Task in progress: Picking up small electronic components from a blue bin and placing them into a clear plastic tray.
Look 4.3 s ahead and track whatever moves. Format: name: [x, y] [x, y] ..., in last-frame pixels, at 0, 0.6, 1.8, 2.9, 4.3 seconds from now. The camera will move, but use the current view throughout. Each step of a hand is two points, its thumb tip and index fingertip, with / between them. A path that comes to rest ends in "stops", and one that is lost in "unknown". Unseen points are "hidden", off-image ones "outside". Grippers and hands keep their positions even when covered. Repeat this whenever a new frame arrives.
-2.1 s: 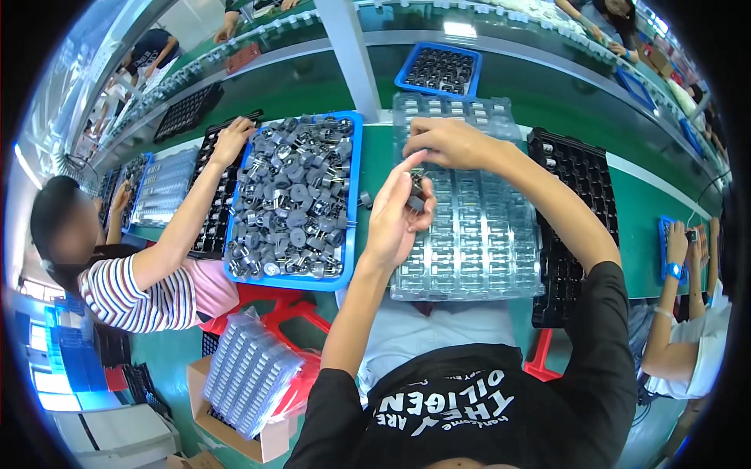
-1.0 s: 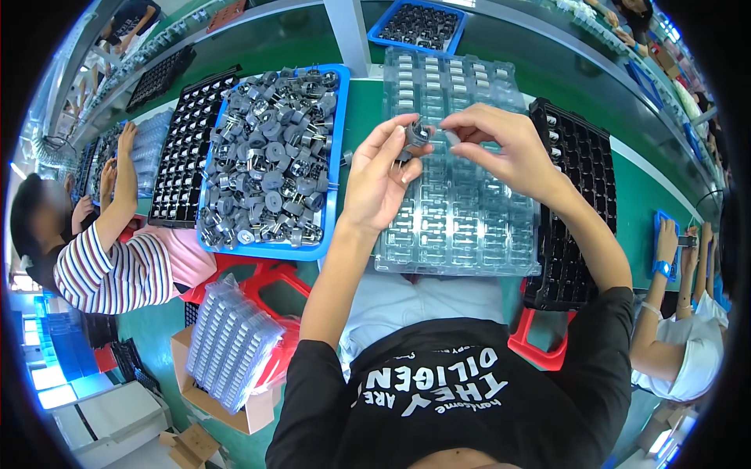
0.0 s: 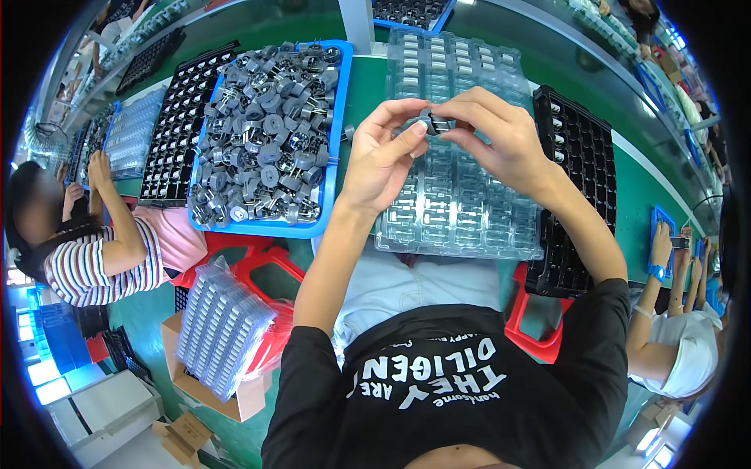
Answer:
gray round plug base: [427, 123] [573, 170] hidden hidden hidden
gray round plug base: hidden [399, 117] [395, 114] [402, 115] [557, 237]
small silver cylindrical component: hidden hidden [409, 86] [414, 116] hidden
left hand: [422, 128]/[420, 104] [404, 120]/[412, 98] [379, 107]/[397, 90] [400, 126]/[385, 98] [341, 177]/[351, 134]
right hand: [451, 130]/[441, 109] [587, 180]/[587, 173] [419, 91]/[411, 86] [423, 129]/[415, 102] [566, 251]/[569, 243]

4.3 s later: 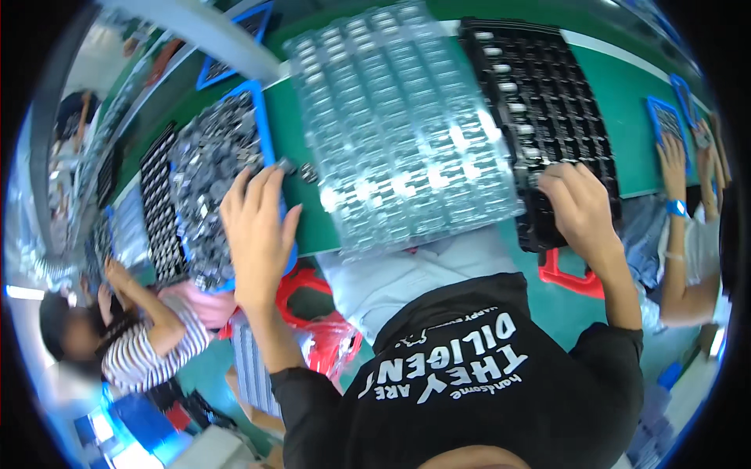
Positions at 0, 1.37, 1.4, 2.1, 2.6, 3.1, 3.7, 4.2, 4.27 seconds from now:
gray round plug base: [286, 166] [294, 124] [298, 124] [319, 110] [310, 123] [299, 131] [299, 124] [304, 126] [306, 126]
gray round plug base: [309, 174] [293, 158] [299, 157] [298, 157] [297, 157] [304, 156] [297, 161] [291, 165] [293, 165]
small silver cylindrical component: hidden hidden hidden hidden hidden [316, 78] [309, 105] [313, 121] [315, 122]
left hand: [293, 209]/[280, 171] [276, 144]/[289, 131] [282, 138]/[293, 125] [316, 119]/[311, 107] [318, 127]/[303, 111] [280, 134]/[294, 113] [288, 136]/[289, 115] [298, 137]/[294, 114] [300, 137]/[296, 114]
right hand: [553, 190]/[552, 182] [361, 74]/[351, 68] [348, 74]/[338, 68] [328, 79]/[320, 69] [326, 73]/[314, 70] [326, 78]/[320, 71] [313, 100]/[298, 93] [330, 125]/[301, 114] [331, 127]/[304, 116]

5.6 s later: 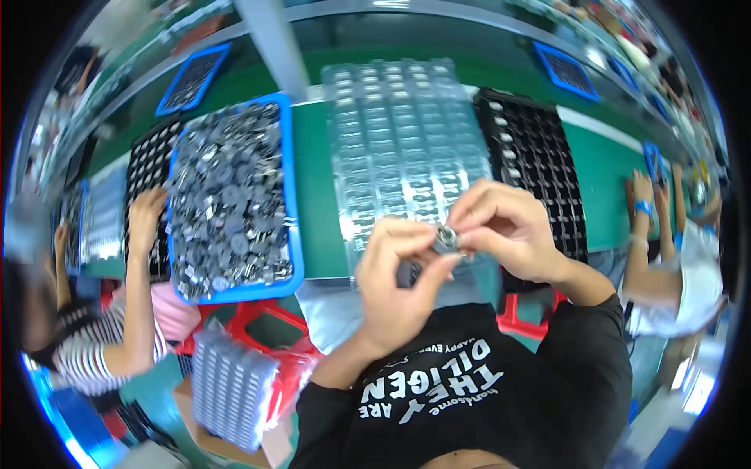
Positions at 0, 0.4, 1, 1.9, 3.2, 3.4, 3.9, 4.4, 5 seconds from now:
gray round plug base: [445, 239] [539, 256] hidden hidden hidden hidden hidden hidden hidden
gray round plug base: [408, 273] [458, 328] [435, 309] [378, 259] [370, 204] [368, 205] [344, 224] [358, 241] [375, 225]
small silver cylindrical component: [447, 236] [538, 255] hidden hidden hidden hidden hidden hidden hidden
small silver cylindrical component: hidden hidden hidden [425, 83] [408, 223] [398, 228] [419, 228] [413, 223] [421, 192]
left hand: [449, 258]/[430, 236] [472, 338]/[474, 312] [457, 325]/[459, 303] [409, 267]/[378, 241] [386, 228]/[346, 202] [381, 227]/[346, 208] [316, 231]/[344, 203] [318, 231]/[369, 218] [341, 211]/[379, 207]
right hand: [462, 238]/[462, 235] [552, 266]/[551, 259] [538, 241]/[540, 233] [435, 89]/[428, 83] [407, 238]/[394, 203] [401, 244]/[385, 210] [416, 247]/[399, 206] [421, 230]/[403, 204] [430, 204]/[414, 173]

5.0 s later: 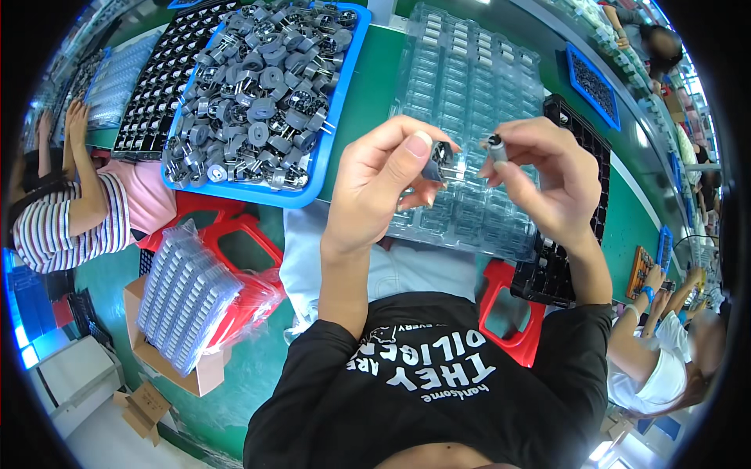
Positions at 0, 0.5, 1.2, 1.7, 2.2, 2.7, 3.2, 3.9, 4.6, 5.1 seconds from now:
gray round plug base: [439, 162] [457, 180] [466, 191] [470, 194] [470, 198] [473, 202] [473, 205] [473, 205] [471, 198] [535, 276]
small silver cylindrical component: [498, 150] [489, 182] [482, 194] [477, 193] [474, 195] [478, 197] [484, 210] [480, 205] [475, 195] [514, 264]
left hand: [415, 128]/[445, 147] [446, 156]/[463, 159] [452, 164]/[473, 170] [449, 164]/[473, 178] [459, 165]/[475, 183] [457, 166]/[477, 186] [459, 158]/[474, 185] [462, 166]/[473, 186] [462, 163]/[471, 171] [531, 263]/[534, 257]
right hand: [500, 166]/[500, 128] [489, 191]/[503, 180] [484, 209]/[499, 198] [473, 211]/[491, 203] [469, 217]/[488, 198] [472, 214]/[491, 194] [476, 228]/[497, 205] [470, 222]/[494, 193] [481, 209]/[474, 175] [532, 292]/[541, 259]

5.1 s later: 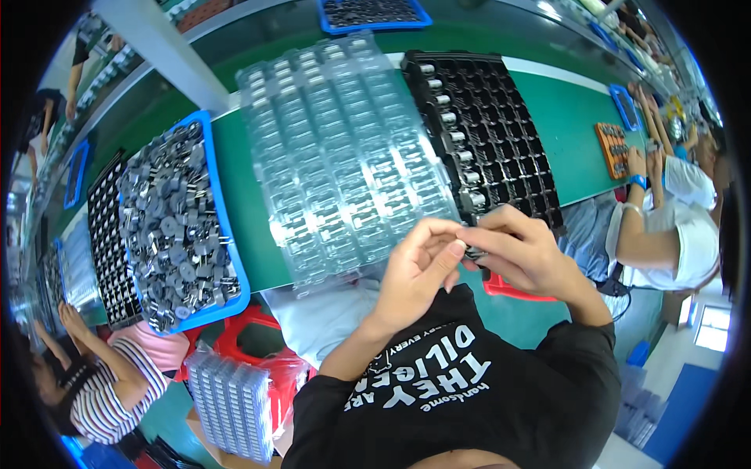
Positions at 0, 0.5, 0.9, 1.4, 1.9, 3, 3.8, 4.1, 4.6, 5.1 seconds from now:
gray round plug base: [472, 250] [493, 264] [498, 247] [490, 245] hidden hidden hidden hidden hidden hidden
handful of gray plug bases: hidden hidden hidden hidden hidden [155, 195] [365, 171] [366, 196] [337, 152] [342, 156]
small silver cylindrical component: [437, 254] [496, 265] [499, 247] hidden hidden hidden hidden hidden hidden hidden
small silver cylindrical component: hidden hidden hidden hidden hidden [316, 73] [391, 151] [391, 163] [364, 143] [376, 130]
left hand: [457, 242]/[462, 230] [486, 270]/[485, 265] [482, 286]/[484, 267] [408, 308]/[410, 295] [192, 266]/[164, 256] [164, 182]/[155, 186] [342, 135]/[367, 137] [363, 156]/[379, 170] [334, 130]/[338, 137] [355, 142]/[347, 140]
right hand: [482, 262]/[463, 234] [499, 275]/[502, 261] [507, 254]/[510, 247] [498, 252]/[499, 245] [468, 158]/[485, 154] [332, 89]/[325, 84] [387, 159]/[381, 142] [395, 154]/[389, 138] [366, 151]/[361, 128] [377, 142]/[374, 117]

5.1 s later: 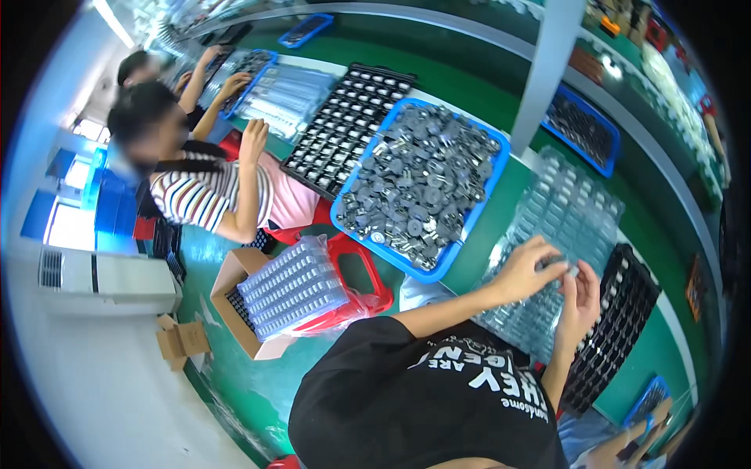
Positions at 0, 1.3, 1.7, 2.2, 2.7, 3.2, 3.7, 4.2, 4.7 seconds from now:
handful of gray plug bases: [548, 264] [544, 273] [537, 271] [538, 266] [537, 272] [543, 285] [541, 293] [540, 297] [540, 303]
small silver cylindrical component: [574, 271] [569, 265] [568, 263] [567, 262] [556, 273] [557, 282] [559, 290] [559, 292] [561, 298]
left hand: [561, 267]/[557, 258] [556, 261]/[565, 261] [551, 247]/[560, 254] [550, 239]/[559, 254] [547, 233]/[550, 267] [556, 248]/[554, 283] [560, 257]/[552, 289] [560, 262]/[552, 294] [561, 267]/[552, 299]
right hand: [568, 278]/[579, 262] [572, 269]/[576, 256] [566, 267]/[572, 256] [562, 270]/[572, 255] [558, 287]/[562, 277] [565, 302]/[574, 290] [561, 304]/[569, 295] [560, 305]/[570, 295] [561, 312]/[571, 304]

